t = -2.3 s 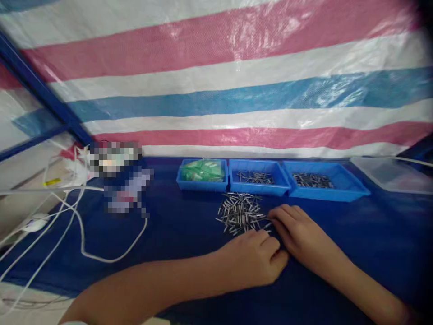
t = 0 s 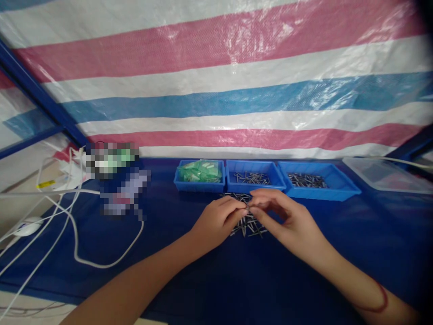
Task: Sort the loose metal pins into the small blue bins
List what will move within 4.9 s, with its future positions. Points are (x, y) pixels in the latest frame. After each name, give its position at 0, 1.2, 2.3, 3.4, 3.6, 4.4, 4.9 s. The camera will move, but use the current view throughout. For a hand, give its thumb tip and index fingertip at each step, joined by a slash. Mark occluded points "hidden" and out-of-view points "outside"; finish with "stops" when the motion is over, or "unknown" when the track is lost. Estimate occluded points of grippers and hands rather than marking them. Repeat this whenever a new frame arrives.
silver metal pin: (248, 208) (273, 174) hidden hidden hidden hidden hidden
silver metal pin: hidden hidden hidden (248, 206) (248, 203) (295, 173) hidden
left hand: (247, 212)/(249, 215) (242, 210)/(243, 204) (244, 212)/(243, 213) (246, 209)/(247, 208) (243, 206)/(244, 204) (244, 222)/(245, 221) (241, 214)/(244, 212)
right hand: (256, 211)/(252, 198) (284, 182)/(281, 183) (253, 215)/(248, 210) (251, 213)/(248, 214) (257, 208)/(254, 207) (298, 176)/(300, 172) (257, 208)/(253, 203)

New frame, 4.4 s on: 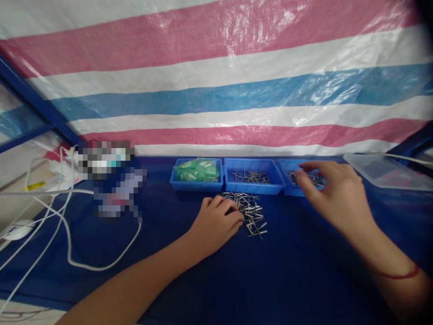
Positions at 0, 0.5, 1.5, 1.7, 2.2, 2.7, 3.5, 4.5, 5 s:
silver metal pin: hidden hidden (247, 210) (248, 209) (311, 167) hidden hidden hidden hidden
left hand: (242, 223)/(242, 223) (238, 215)/(241, 213) (249, 217)/(244, 216) (243, 212)/(241, 211) (245, 225)/(244, 211) (239, 213)/(240, 213) (248, 218)/(243, 216) (238, 217)/(238, 217) (232, 211)/(236, 209)
right hand: (298, 176)/(299, 171) (256, 210)/(251, 204) (253, 215)/(251, 216) (253, 213)/(250, 214) (319, 170)/(322, 174) (279, 191)/(279, 190) (252, 215)/(250, 217) (315, 170)/(314, 167) (261, 206)/(258, 204)

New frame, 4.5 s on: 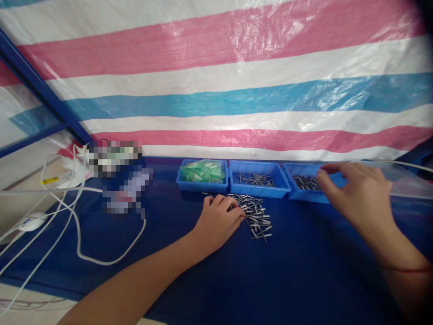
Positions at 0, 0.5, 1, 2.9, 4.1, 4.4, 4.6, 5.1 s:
silver metal pin: hidden hidden (250, 206) (294, 177) hidden hidden hidden hidden
left hand: (243, 218)/(243, 218) (237, 211)/(242, 210) (245, 207)/(252, 206) (244, 217)/(241, 219) (240, 216)/(237, 216) (246, 213)/(245, 212) (247, 213)/(246, 214) (253, 218)/(251, 220)
right hand: (322, 174)/(321, 171) (267, 207)/(264, 206) (257, 212)/(254, 211) (300, 183)/(298, 180) (252, 217)/(247, 212) (257, 212)/(253, 214) (261, 208)/(259, 210) (258, 212)/(258, 213)

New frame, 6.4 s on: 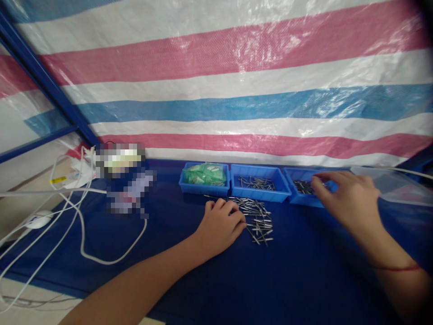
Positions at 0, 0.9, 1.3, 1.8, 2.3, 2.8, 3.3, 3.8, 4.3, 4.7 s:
silver metal pin: hidden hidden (248, 210) (264, 192) hidden hidden hidden hidden hidden hidden
silver metal pin: hidden hidden hidden hidden hidden hidden hidden (250, 213) (250, 212) (296, 180)
left hand: (246, 226)/(242, 225) (246, 213)/(247, 207) (247, 212)/(246, 214) (250, 225)/(249, 215) (246, 225)/(243, 225) (249, 230)/(245, 226) (245, 217)/(242, 219) (248, 213)/(243, 213) (246, 209)/(246, 211) (248, 225)/(248, 202)
right hand: (314, 181)/(312, 180) (251, 220)/(245, 222) (252, 219)/(248, 223) (278, 200)/(274, 197) unknown

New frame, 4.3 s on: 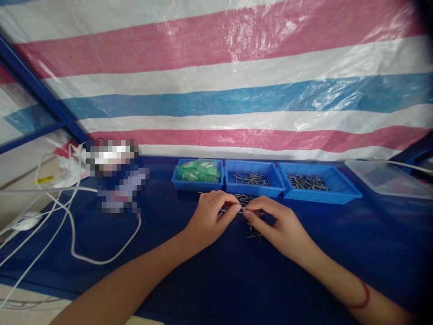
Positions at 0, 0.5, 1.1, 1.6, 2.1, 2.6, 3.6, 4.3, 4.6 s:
silver metal pin: (242, 209) (289, 176) hidden hidden hidden hidden hidden hidden hidden
left hand: (238, 207)/(238, 208) (241, 223)/(240, 199) (234, 219)/(233, 219) (236, 219)/(234, 218) (241, 215)/(243, 212) (238, 207)/(240, 209) (239, 222)/(239, 223) (237, 218)/(236, 217) (242, 213)/(242, 209)
right hand: (248, 213)/(246, 216) (289, 182)/(288, 183) (320, 173)/(317, 172) (263, 200)/(261, 200) (247, 217)/(242, 219) (245, 216)/(243, 221) (301, 176)/(304, 164) (248, 220)/(243, 219) (248, 212)/(245, 213)

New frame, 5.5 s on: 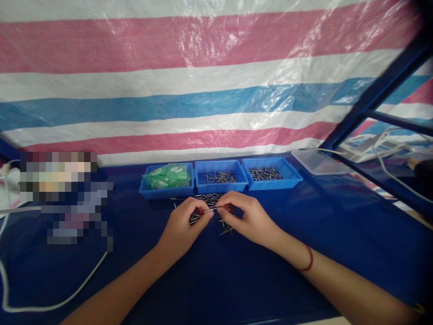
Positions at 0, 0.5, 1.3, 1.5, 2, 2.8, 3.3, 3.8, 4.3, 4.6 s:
silver metal pin: (212, 209) (257, 163) hidden hidden hidden hidden hidden hidden hidden hidden
left hand: (210, 213)/(207, 215) (216, 230)/(221, 215) (215, 217)/(218, 216) (212, 213)/(214, 213) (216, 219)/(219, 220) (218, 222)/(218, 222) (211, 214)/(210, 211) (221, 237)/(224, 227) (214, 220)/(213, 221) (215, 221)/(216, 220)
right hand: (221, 211)/(217, 212) (263, 166)/(264, 163) (224, 209)/(218, 209) (218, 215)/(217, 215) (220, 213)/(219, 216) (217, 215)/(218, 218) (223, 208)/(221, 211) (263, 173)/(266, 169) (226, 214)/(228, 214) (221, 214)/(220, 218)

